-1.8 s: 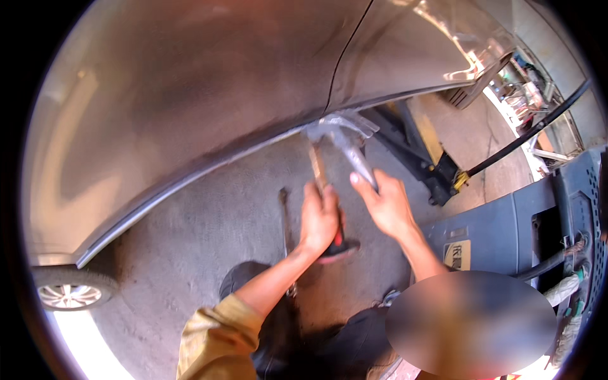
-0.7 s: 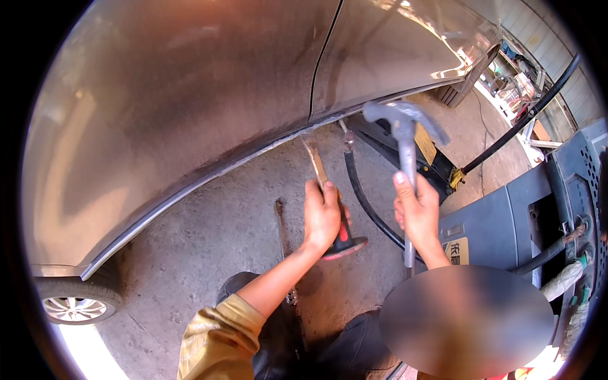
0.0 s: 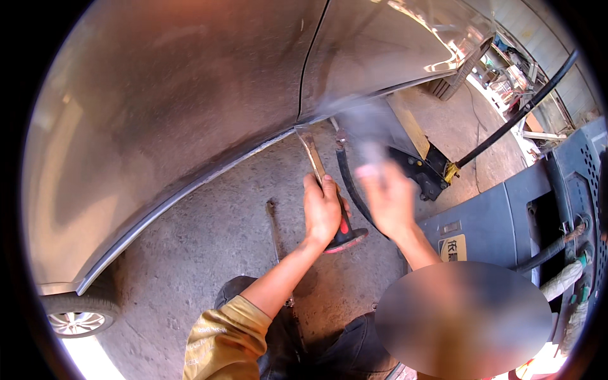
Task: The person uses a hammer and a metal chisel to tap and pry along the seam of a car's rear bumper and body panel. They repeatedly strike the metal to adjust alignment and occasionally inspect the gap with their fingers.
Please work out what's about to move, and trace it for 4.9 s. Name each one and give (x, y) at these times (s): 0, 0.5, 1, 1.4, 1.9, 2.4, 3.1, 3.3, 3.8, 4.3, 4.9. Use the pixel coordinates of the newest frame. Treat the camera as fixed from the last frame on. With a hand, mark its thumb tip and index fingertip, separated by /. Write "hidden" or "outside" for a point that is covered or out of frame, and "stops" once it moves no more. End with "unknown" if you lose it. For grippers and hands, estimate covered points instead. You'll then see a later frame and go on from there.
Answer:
steel claw hammer: (374, 160) (346, 229) (322, 242) (313, 201) (273, 203) (252, 181) (262, 180) (252, 172) (234, 194) (260, 224) (274, 232)
chisel with red and black handle: (325, 190) (325, 226) (249, 260) (281, 282) stops
left hand: (326, 177)/(327, 185) (308, 210)/(306, 215) (231, 255)/(227, 259) (234, 259)/(231, 258) unknown
right hand: (368, 174)/(376, 183) (356, 236)/(356, 254) (337, 250)/(337, 266) (330, 206)/(330, 228) (286, 188)/(275, 206) (264, 171)/(250, 184) (269, 168)/(257, 178) (261, 167)/(251, 176) (253, 196)/(240, 204) (279, 221)/(273, 229) (297, 229)/(292, 234)

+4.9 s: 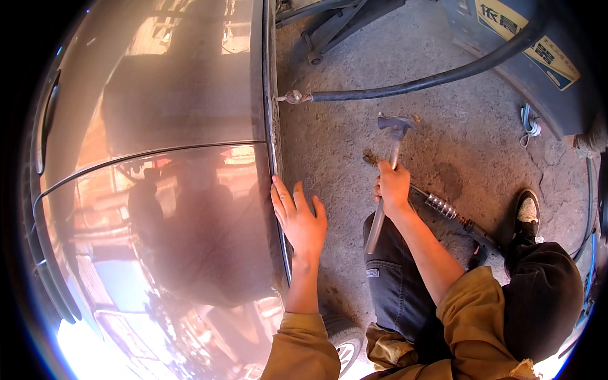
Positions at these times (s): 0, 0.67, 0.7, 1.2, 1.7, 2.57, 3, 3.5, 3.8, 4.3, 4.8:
steel claw hammer: (389, 171) (427, 177) (430, 178) (452, 174) (493, 150) (504, 156) stops
left hand: (311, 199)/(298, 183) (304, 210)/(298, 198) (305, 215)/(299, 204) (300, 239)/(301, 231) (298, 235)/(300, 228) (316, 214)/(315, 211) (319, 195)/(315, 192) (430, 217)/(425, 205) (424, 218)/(415, 206) (432, 181)/(422, 189) (423, 173)/(426, 177)
right hand: (381, 163)/(384, 170) (432, 155)/(430, 162) (437, 155)/(435, 162) (452, 156)/(453, 161) (503, 184)/(503, 185) (523, 206)/(523, 194) (498, 272)/(501, 275) (492, 252)/(485, 254) (490, 238)/(483, 241) (486, 240)/(484, 240) (492, 238)/(490, 234)

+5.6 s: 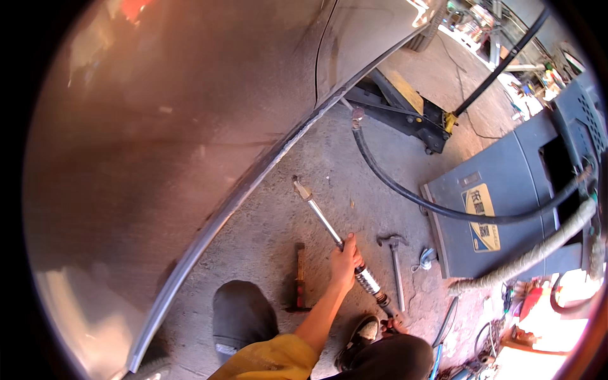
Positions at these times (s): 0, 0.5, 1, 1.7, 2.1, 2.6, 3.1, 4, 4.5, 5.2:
slide-hammer dent puller welding gun: (359, 271) (352, 258) (336, 257) (338, 256) (342, 255) (338, 257) (342, 259) (336, 252) stops
left hand: (352, 232)/(348, 254) (342, 219)/(341, 241) (334, 214)/(334, 235) (336, 213)/(334, 235) (348, 231)/(351, 240) (345, 237)/(350, 241) (330, 221)/(343, 234) (319, 205)/(332, 222) (317, 206)/(332, 222) (336, 196)/(334, 206)
right hand: (395, 320)/(390, 326) (387, 310)/(379, 309) (377, 307)/(371, 305) (376, 311)/(367, 307) (379, 310)/(369, 306) (378, 310)/(369, 307) (381, 317)/(372, 313) (374, 312)/(365, 306) stops

